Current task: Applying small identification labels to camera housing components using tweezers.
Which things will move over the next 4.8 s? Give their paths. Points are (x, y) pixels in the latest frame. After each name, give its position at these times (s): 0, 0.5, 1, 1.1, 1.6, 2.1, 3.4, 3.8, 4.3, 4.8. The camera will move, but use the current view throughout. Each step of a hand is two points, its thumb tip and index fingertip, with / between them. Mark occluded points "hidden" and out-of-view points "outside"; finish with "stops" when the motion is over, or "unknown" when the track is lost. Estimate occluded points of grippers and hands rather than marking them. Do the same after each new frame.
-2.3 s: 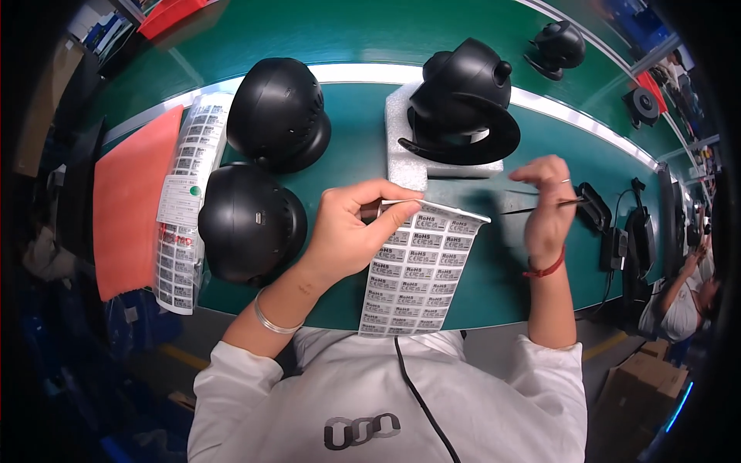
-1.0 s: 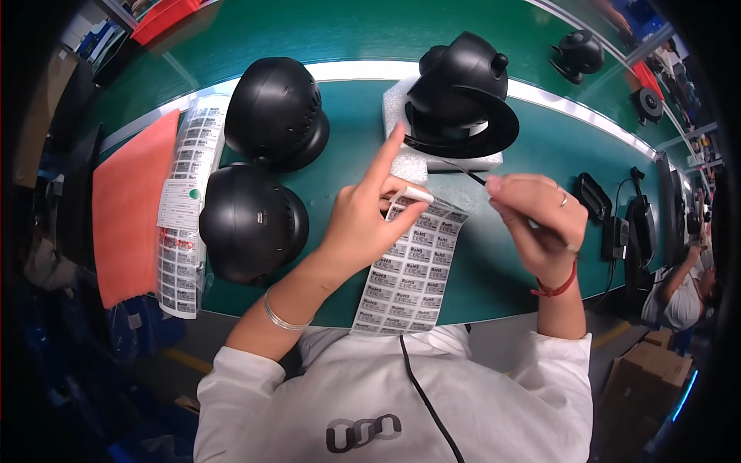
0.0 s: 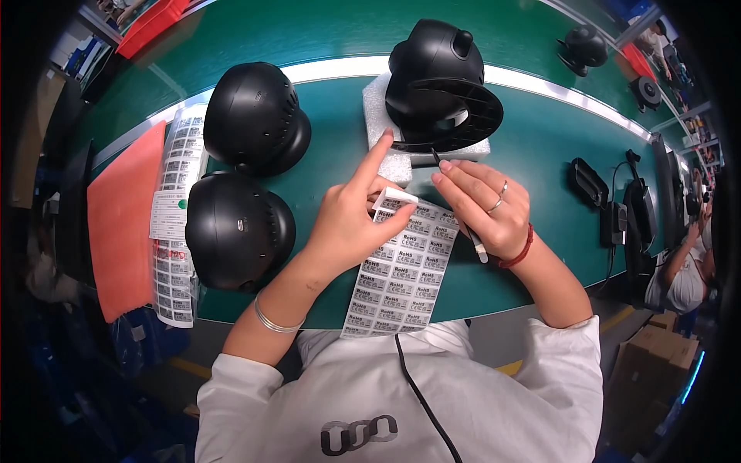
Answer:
sheet of RoHS labels: (401, 266) (402, 269) (402, 272) (402, 272) (408, 278) (418, 280) (448, 286) (430, 266) (414, 261) (414, 261)
black tweezers: (460, 205) (467, 200) (456, 205) (464, 210) (494, 99) hidden hidden (537, 184) (547, 192) (515, 203)
black camera housing: (440, 86) (440, 86) (440, 86) (440, 86) (441, 82) outside (486, 0) stops
black camera housing: (256, 118) (256, 118) (256, 118) (256, 118) (256, 118) (256, 118) (416, 67) (441, 93) stops
left hand: (411, 210)/(389, 133) (411, 213)/(390, 133) (415, 217)/(396, 137) (415, 217)/(396, 136) (418, 222)/(388, 139) (431, 227)/(427, 155) (453, 256)/(457, 238) (416, 220)/(416, 203) (407, 206)/(406, 200) (405, 201)/(406, 193)
right hand: (456, 198)/(446, 175) (456, 186)/(451, 173) (453, 194)/(444, 174) (459, 194)/(450, 175) (481, 118)/(484, 86) (457, 26)/(457, 22) (459, 97)/(467, 71) (470, 200)/(483, 131) (556, 160)/(511, 159) (481, 219)/(480, 186)

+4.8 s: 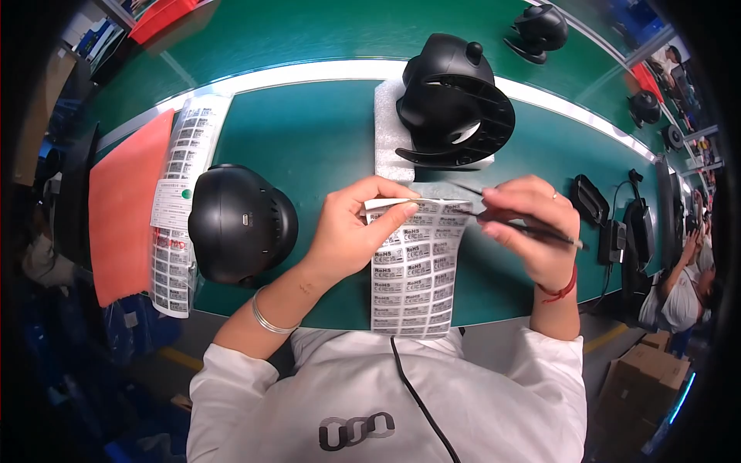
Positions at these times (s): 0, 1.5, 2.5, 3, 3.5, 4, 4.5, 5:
sheet of RoHS labels: (415, 269) (413, 274) (411, 275) (408, 273) (407, 274) (411, 280) (411, 281) (429, 287)
black tweezers: (519, 218) (527, 221) (473, 226) (481, 217) (462, 218) (590, 210) (500, 81) (378, 169)
black camera housing: (454, 102) (454, 102) (454, 102) (454, 102) (454, 102) (454, 102) (448, 104) (449, 0)
left hand: (410, 208)/(411, 200) (410, 222)/(410, 152) (408, 222)/(406, 141) (407, 223)/(408, 143) (408, 226)/(409, 145) (414, 226)/(410, 148) (414, 229)/(411, 161) (429, 236)/(452, 187)
right hand: (485, 231)/(486, 198) (497, 209)/(498, 199) (468, 214)/(458, 188) (466, 197)/(464, 187) (461, 207)/(449, 191) (591, 198)/(576, 189) (483, 113)/(493, 88) (440, 38)/(449, 32)

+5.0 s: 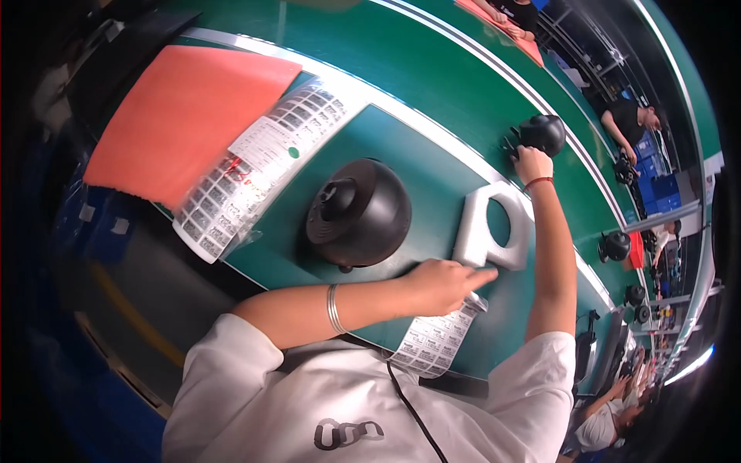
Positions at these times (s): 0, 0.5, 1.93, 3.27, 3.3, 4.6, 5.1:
sheet of RoHS labels: (440, 336) (441, 365) (476, 343) (446, 303) (445, 303) (424, 308) (425, 309)
black tweezers: (486, 238) (357, 266) (554, 235) (532, 297) (544, 299) (505, 311) (505, 305)
black camera housing: (537, 137) (598, 209) stops
black camera housing: (359, 214) (359, 214) (527, 224) stops
left hand: (455, 298)/(490, 270) (467, 357)/(472, 353) (480, 324)/(496, 306) (470, 269)/(471, 260) (471, 267)/(472, 258) (458, 276)/(479, 229) (459, 281)/(482, 237)
right hand: (513, 158)/(521, 157) (364, 266)/(350, 194) (534, 248)/(545, 234) (521, 282)/(508, 283) (534, 279)/(518, 281) (499, 302)/(506, 287) (501, 293)/(506, 279)

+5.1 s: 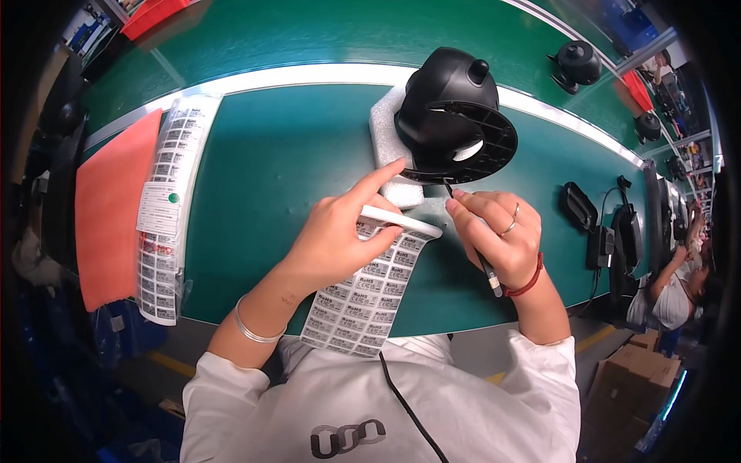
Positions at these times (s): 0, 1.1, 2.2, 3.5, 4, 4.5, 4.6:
sheet of RoHS labels: (364, 285) (362, 284) (366, 291) (397, 280) (392, 280) stops
black tweezers: (474, 237) (482, 212) (586, 214) hidden hidden hidden hidden
left hand: (397, 232)/(401, 163) (395, 231)/(402, 164) (408, 234)/(407, 160) (420, 222)/(418, 150) (414, 220)/(409, 153) stops
right hand: (465, 222)/(458, 204) (470, 204)/(475, 200) (553, 179)/(545, 160) (517, 151)/(514, 142) (524, 396)/(515, 367) (482, 384)/(474, 359) (477, 384)/(470, 360)

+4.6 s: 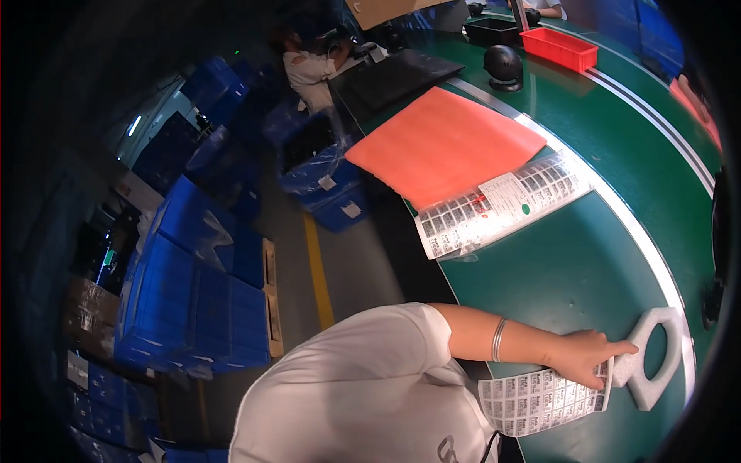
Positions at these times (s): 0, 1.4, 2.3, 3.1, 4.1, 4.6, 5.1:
sheet of RoHS labels: (542, 399) (542, 401) (542, 412) (542, 423) (542, 380) (558, 377) (556, 388)
black tweezers: hidden hidden hidden (558, 144) hidden (635, 435) (591, 426)
black camera housing: (502, 67) (502, 67) (502, 67) (502, 67) (691, 285) (668, 353) (668, 353)
left hand: (592, 384)/(633, 344) (592, 388)/(633, 350) (597, 397)/(639, 350) (582, 413)/(592, 404) (596, 369)/(615, 355) (604, 349)/(601, 346) (588, 374)/(589, 356)
right hand: outside outside outside (565, 150)/(557, 127) (691, 323)/(702, 326) (624, 397)/(659, 385) (578, 397)/(599, 384)

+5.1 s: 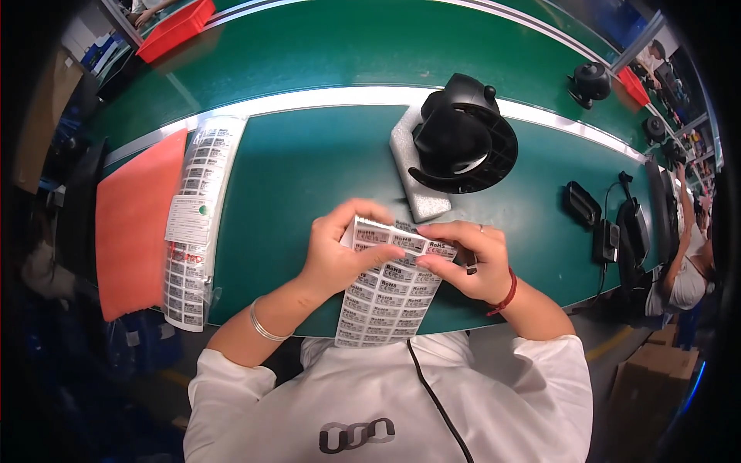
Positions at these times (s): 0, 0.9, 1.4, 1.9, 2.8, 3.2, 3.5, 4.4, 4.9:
sheet of RoHS labels: (390, 287) (401, 283) (406, 279) (397, 279) (396, 296) (396, 289) (393, 284) stops
black tweezers: (468, 262) (477, 239) (475, 233) (518, 228) (477, 235) (480, 243) (476, 248) (489, 239) (484, 237)
left hand: (401, 245)/(382, 233) (394, 238)/(398, 227) (395, 237)/(398, 209) (391, 230)/(392, 227) (405, 254)/(408, 248) (402, 246)/(408, 235) (396, 240)/(404, 223) (394, 241)/(397, 200) (395, 242)/(396, 202)
right hand: (420, 265)/(423, 235) (439, 238)/(437, 234) (437, 239)/(436, 237) (516, 216)/(488, 219) (453, 246)/(447, 226) (462, 253)/(456, 233) (457, 250)/(452, 237) (479, 235)/(470, 212) (473, 231)/(464, 211)

